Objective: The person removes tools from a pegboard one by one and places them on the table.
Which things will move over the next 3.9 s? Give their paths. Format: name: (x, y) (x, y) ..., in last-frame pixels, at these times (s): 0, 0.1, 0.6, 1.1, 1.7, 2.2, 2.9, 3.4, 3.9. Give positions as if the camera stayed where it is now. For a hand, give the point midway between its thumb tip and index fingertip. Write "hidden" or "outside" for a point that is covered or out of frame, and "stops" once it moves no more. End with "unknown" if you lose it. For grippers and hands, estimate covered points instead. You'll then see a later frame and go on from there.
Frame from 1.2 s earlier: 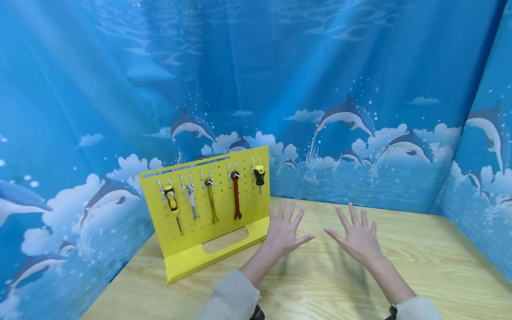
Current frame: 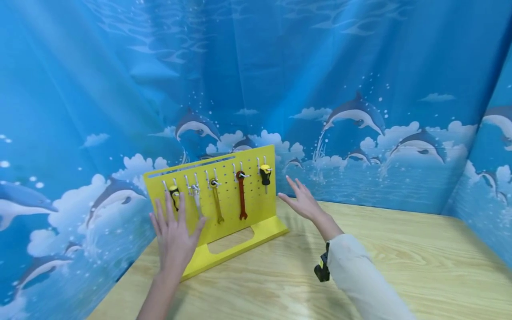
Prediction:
yellow pegboard stand: (218, 212) (218, 212) (218, 210) (219, 211) (226, 213) (234, 218) (244, 218) (254, 218) (261, 219)
long yellow and black screwdriver: (178, 206) (178, 206) (178, 206) (179, 208) (182, 208) (187, 208) (196, 205) (206, 203) (213, 201)
small silver wrench: (198, 202) (198, 202) (198, 202) (198, 202) (201, 203) (206, 204) (215, 203) (225, 202) (231, 200)
gold combination wrench: (218, 201) (218, 201) (218, 201) (217, 201) (221, 204) (226, 207) (235, 208) (244, 209) (249, 207)
left hand: (192, 205) (183, 205) (165, 208) (165, 210) (166, 214) (172, 210) (184, 206) (194, 204) (201, 200)
right hand: (283, 185) (281, 184) (273, 184) (271, 184) (280, 191) (291, 198) (304, 205) (314, 209) (321, 211)

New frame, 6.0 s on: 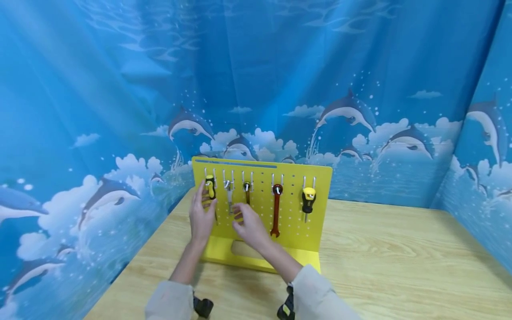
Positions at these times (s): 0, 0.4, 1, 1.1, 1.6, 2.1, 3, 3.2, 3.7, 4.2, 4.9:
long yellow and black screwdriver: (213, 197) (214, 200) (213, 204) (213, 205) (227, 206) (263, 217) (318, 244) (325, 247) (337, 257) (331, 262) (329, 267)
left hand: (209, 190) (209, 191) (207, 193) (207, 193) (222, 193) (259, 204) (316, 229) (325, 233) (335, 239) (329, 247) (327, 253)
right hand: (231, 215) (220, 222) (218, 228) (219, 228) (233, 231) (266, 244) (320, 268) (329, 271) (339, 273) (331, 276) (330, 281)

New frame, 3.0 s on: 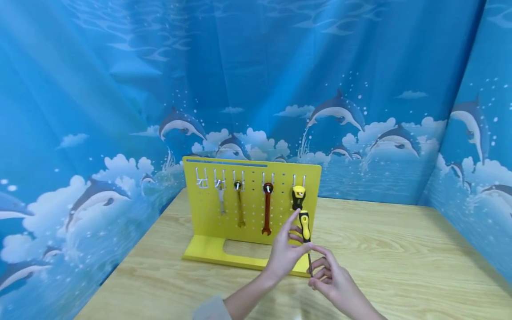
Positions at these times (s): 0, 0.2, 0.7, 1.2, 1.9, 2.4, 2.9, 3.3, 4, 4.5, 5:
long yellow and black screwdriver: (307, 241) (315, 244) (326, 253) (321, 259) (320, 264) (319, 266) stops
left hand: (306, 227) (314, 230) (325, 236) (320, 244) (318, 250) (318, 255) (317, 257) (316, 258) (316, 259) (316, 256) (318, 251)
right hand: (309, 265) (318, 267) (328, 269) (321, 273) (321, 277) (320, 279) (320, 280) (321, 280) (318, 279) (322, 273) (325, 263)

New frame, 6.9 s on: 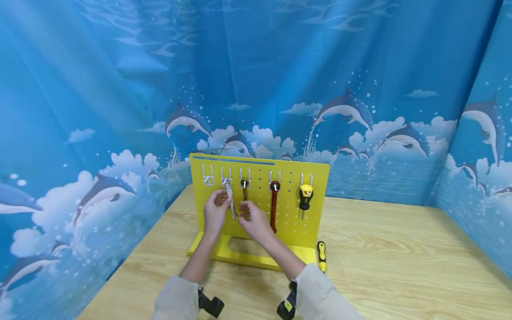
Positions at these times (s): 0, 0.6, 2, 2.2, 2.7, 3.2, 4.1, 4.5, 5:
small silver wrench: (230, 199) (231, 203) (288, 230) (295, 232) (311, 239) (325, 245) (332, 258) (332, 261) (333, 264)
left hand: (228, 195) (228, 199) (287, 222) (294, 226) (311, 232) (324, 235) (328, 245) (329, 248) (331, 251)
right hand: (238, 212) (234, 216) (288, 245) (294, 249) (311, 256) (324, 262) (333, 270) (333, 273) (334, 276)

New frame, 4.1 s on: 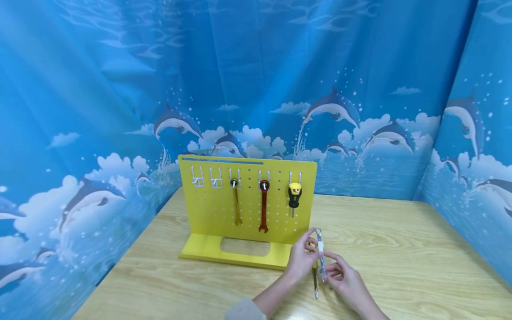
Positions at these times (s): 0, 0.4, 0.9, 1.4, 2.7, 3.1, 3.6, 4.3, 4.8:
left hand: (319, 241) (320, 245) (322, 248) (322, 252) (323, 255) (322, 256) (323, 254) (288, 229) (238, 203)
right hand: (323, 266) (324, 269) (324, 272) (325, 275) (325, 274) (325, 276) (327, 273) (303, 247) (258, 229)

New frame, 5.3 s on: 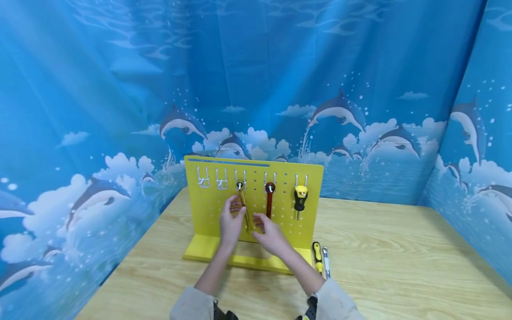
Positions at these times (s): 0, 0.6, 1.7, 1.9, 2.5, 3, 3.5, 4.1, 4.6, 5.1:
gold combination wrench: (244, 206) (249, 213) (267, 222) (276, 224) (304, 233) (326, 235) (341, 240) (342, 249) (341, 257) (339, 263)
left hand: (242, 202) (241, 201) (260, 205) (270, 207) (300, 213) (323, 217) (339, 216) (341, 225) (339, 236) (337, 242)
right hand: (252, 225) (254, 234) (272, 246) (280, 250) (307, 259) (326, 264) (340, 267) (345, 276) (343, 282) (343, 287)

